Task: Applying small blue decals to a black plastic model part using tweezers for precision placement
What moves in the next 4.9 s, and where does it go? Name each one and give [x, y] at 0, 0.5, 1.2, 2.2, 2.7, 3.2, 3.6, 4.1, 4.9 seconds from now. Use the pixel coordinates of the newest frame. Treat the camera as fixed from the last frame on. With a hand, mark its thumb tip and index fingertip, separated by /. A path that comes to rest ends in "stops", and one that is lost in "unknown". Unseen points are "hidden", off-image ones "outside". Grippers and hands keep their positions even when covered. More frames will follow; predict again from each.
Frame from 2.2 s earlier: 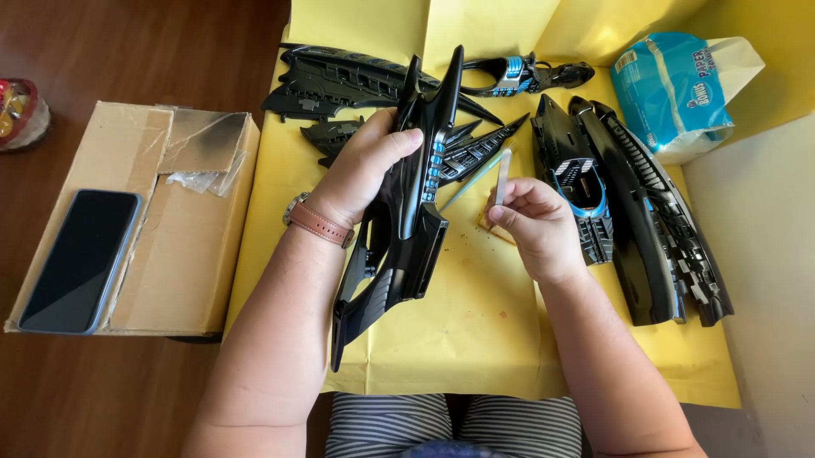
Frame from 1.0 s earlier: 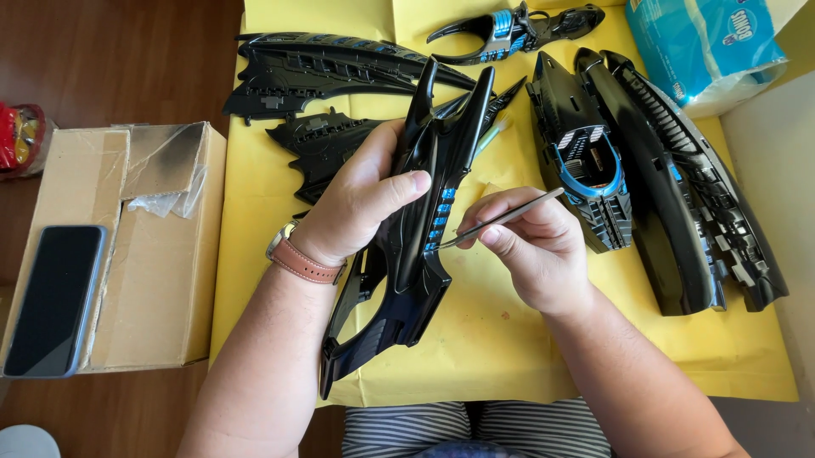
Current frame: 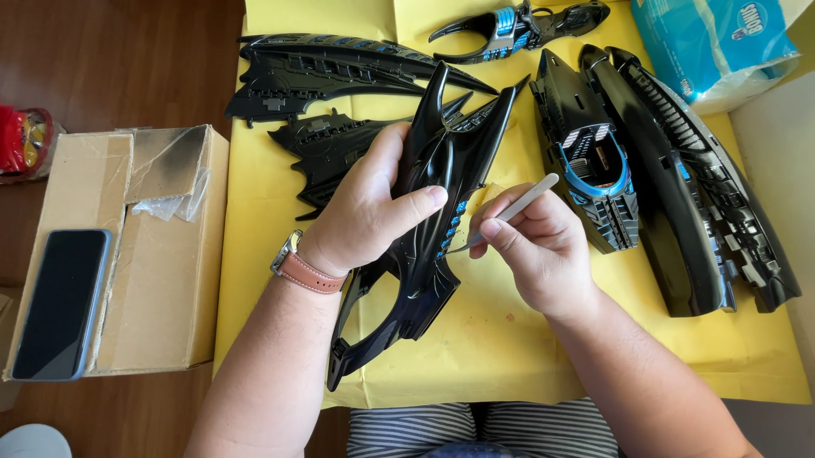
black forked plastic model part with blue decals: [424, 226] [424, 226] [422, 222] [421, 220] [419, 219] [420, 220] [420, 219] [421, 219] [401, 213]
silver metal tweezers: [506, 214] [500, 211] [484, 214] [505, 212] [507, 214] [501, 212] [505, 211] [500, 210] [555, 200]
left hand: [447, 192]/[440, 137] [446, 192]/[439, 136] [439, 185]/[433, 128] [435, 185]/[426, 126] [435, 184]/[426, 128] [436, 187]/[428, 128] [436, 184]/[427, 125] [437, 186]/[429, 127] [397, 182]/[418, 115]
right hand: [483, 223]/[485, 218] [478, 217]/[481, 214] [478, 216]/[468, 216] [494, 220]/[491, 212] [494, 225]/[492, 214] [489, 220]/[485, 215] [493, 218]/[490, 212] [489, 215]/[484, 212] [554, 216]/[550, 202]

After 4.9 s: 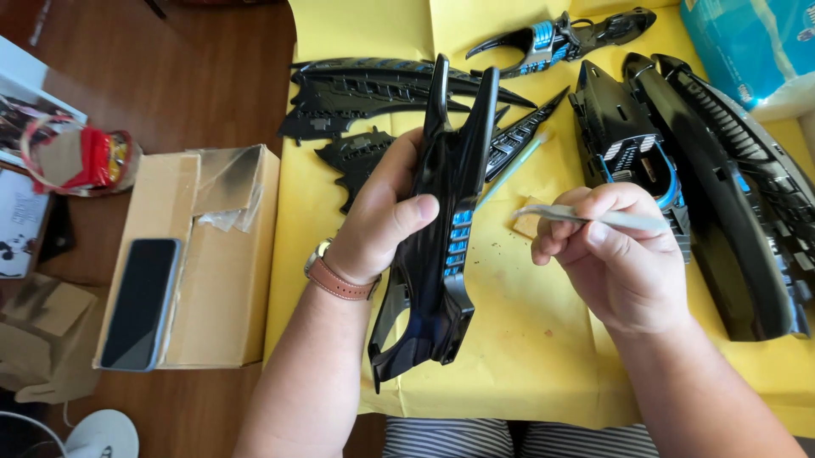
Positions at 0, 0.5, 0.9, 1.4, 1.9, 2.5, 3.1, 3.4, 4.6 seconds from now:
black forked plastic model part with blue decals: [436, 229] [401, 226] [380, 274] [405, 270] [419, 266] [420, 261] [450, 266] [449, 261] [454, 253]
silver metal tweezers: [591, 216] [597, 240] [656, 243] [616, 268] [624, 261] [617, 309] [644, 270] [644, 269] [641, 257]
left hand: [432, 200]/[452, 135] [380, 228]/[382, 130] [393, 326]/[294, 220] [412, 326]/[316, 223] [433, 328]/[339, 215] [432, 314]/[337, 204] [474, 316]/[367, 203] [478, 313]/[367, 191] [484, 292]/[374, 189]
right hand: [590, 232]/[586, 218] [592, 255]/[582, 232] [659, 265]/[634, 237] [596, 282]/[588, 267] [602, 274]/[595, 256] [571, 309]/[574, 293] [619, 279]/[623, 267] [620, 273]/[627, 264] [615, 267]/[619, 255]

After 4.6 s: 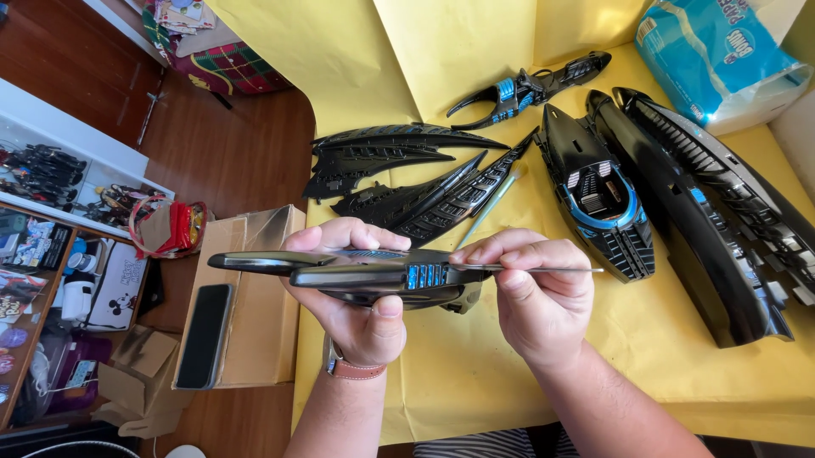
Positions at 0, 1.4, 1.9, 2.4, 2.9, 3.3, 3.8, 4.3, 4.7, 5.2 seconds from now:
silver metal tweezers: [525, 268] [526, 267] [527, 267] [525, 269] [523, 264] [523, 251] [519, 241] [517, 248] stops
left hand: [390, 300]/[316, 238] [386, 303]/[314, 236] [388, 302]/[316, 235] [389, 300]/[317, 233] [387, 298]/[319, 231] [384, 305]/[317, 231] [377, 293]/[317, 216] stops
right hand: [507, 278]/[509, 268] [507, 275]/[509, 266] [509, 275]/[510, 267] [507, 277]/[509, 270] [507, 275]/[508, 265] [503, 260]/[505, 253] [504, 248]/[503, 240] [502, 258]/[500, 251] [506, 256]/[507, 248] [507, 256]/[509, 251]

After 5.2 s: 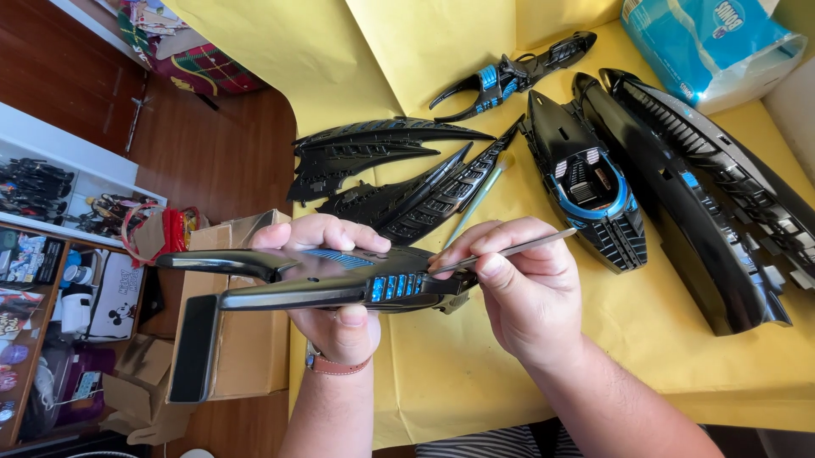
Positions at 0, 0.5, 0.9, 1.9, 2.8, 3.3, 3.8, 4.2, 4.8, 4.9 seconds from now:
black forked plastic model part with blue decals: [332, 277] [333, 278] [329, 275] [342, 274] [351, 250] [354, 230] [396, 223] stops
silver metal tweezers: [502, 252] [502, 258] [502, 266] [507, 314] [516, 221] [507, 231] [553, 293] [519, 341] [520, 334] [521, 331]
left hand: [348, 311]/[287, 234] [348, 313]/[287, 231] [346, 311]/[283, 231] [357, 307]/[289, 228] [342, 275]/[286, 181] [376, 259]/[300, 147] [418, 268]/[366, 136] [413, 267]/[383, 150] [412, 261]/[372, 138] [416, 261]/[368, 134]
right hand: [485, 261]/[487, 255] [482, 268]/[480, 260] [479, 276]/[478, 267] [479, 311]/[472, 300] [523, 221]/[515, 215] [519, 226]/[497, 221] [524, 294]/[533, 277] [498, 325]/[509, 321] [498, 314]/[506, 312] [497, 309]/[509, 309]

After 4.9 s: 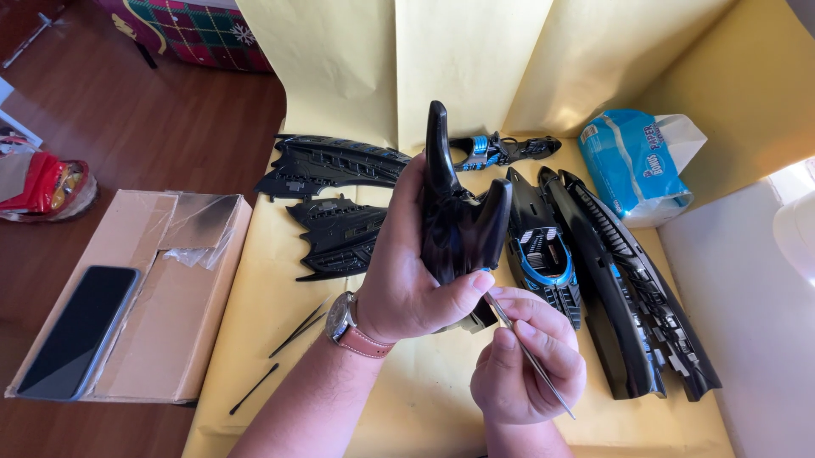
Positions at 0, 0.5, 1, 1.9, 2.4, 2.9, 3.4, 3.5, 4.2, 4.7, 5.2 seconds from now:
black forked plastic model part with blue decals: [456, 234] [452, 229] [456, 230] [461, 230] [464, 230] [451, 217] [353, 216] [362, 209] [396, 210] stops
silver metal tweezers: [528, 355] [517, 357] [527, 350] [528, 349] [534, 350] [567, 331] [534, 269] [523, 272] [470, 330] [474, 325] [477, 325]
left hand: [483, 269]/[447, 150] [481, 262]/[447, 148] [486, 265]/[446, 151] [490, 258]/[453, 153] [496, 261]/[454, 152] [483, 253]/[432, 145] [380, 247]/[324, 133] [395, 239]/[341, 134] [421, 245]/[359, 134] stops
right hand: [506, 333]/[523, 333] [496, 339]/[510, 336] [505, 329]/[521, 330] [506, 327]/[520, 327] [509, 327]/[524, 328] [542, 309]/[554, 303] [519, 264]/[518, 253] [502, 272]/[506, 259] [449, 312]/[448, 304] [450, 305]/[448, 298] [453, 303]/[450, 296]

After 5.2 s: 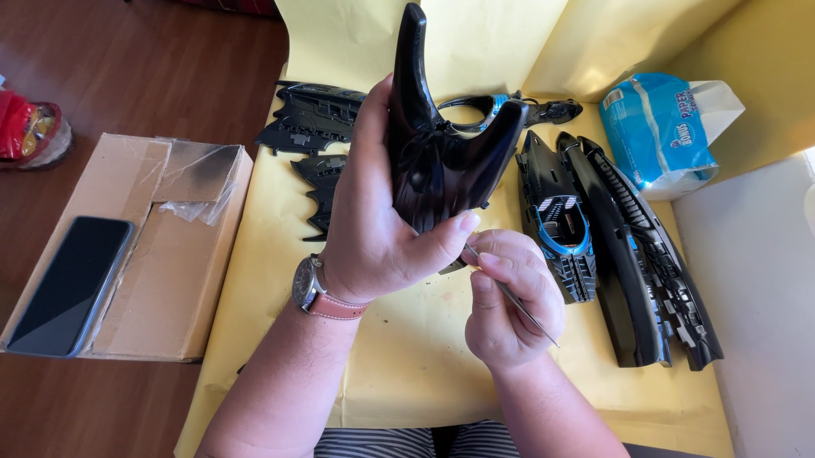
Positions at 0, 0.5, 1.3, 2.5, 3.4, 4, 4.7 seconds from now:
black forked plastic model part with blue decals: [441, 165] [444, 166] [443, 164] [450, 165] [443, 167] [440, 156] [423, 166]
silver metal tweezers: [511, 295] [513, 294] [511, 306] [507, 336] [573, 257] [569, 214] [562, 231]
left hand: [467, 207]/[402, 76] [468, 206]/[405, 77] [470, 203]/[407, 76] [479, 210]/[410, 78] [471, 209]/[403, 77] [461, 180]/[431, 58] [458, 198]/[399, 59]
right hand: [485, 272]/[483, 265] [488, 272]/[485, 265] [482, 277]/[480, 268] [467, 278]/[471, 265] [543, 239]/[543, 230] [553, 214]/[532, 208] [525, 221]/[523, 203]

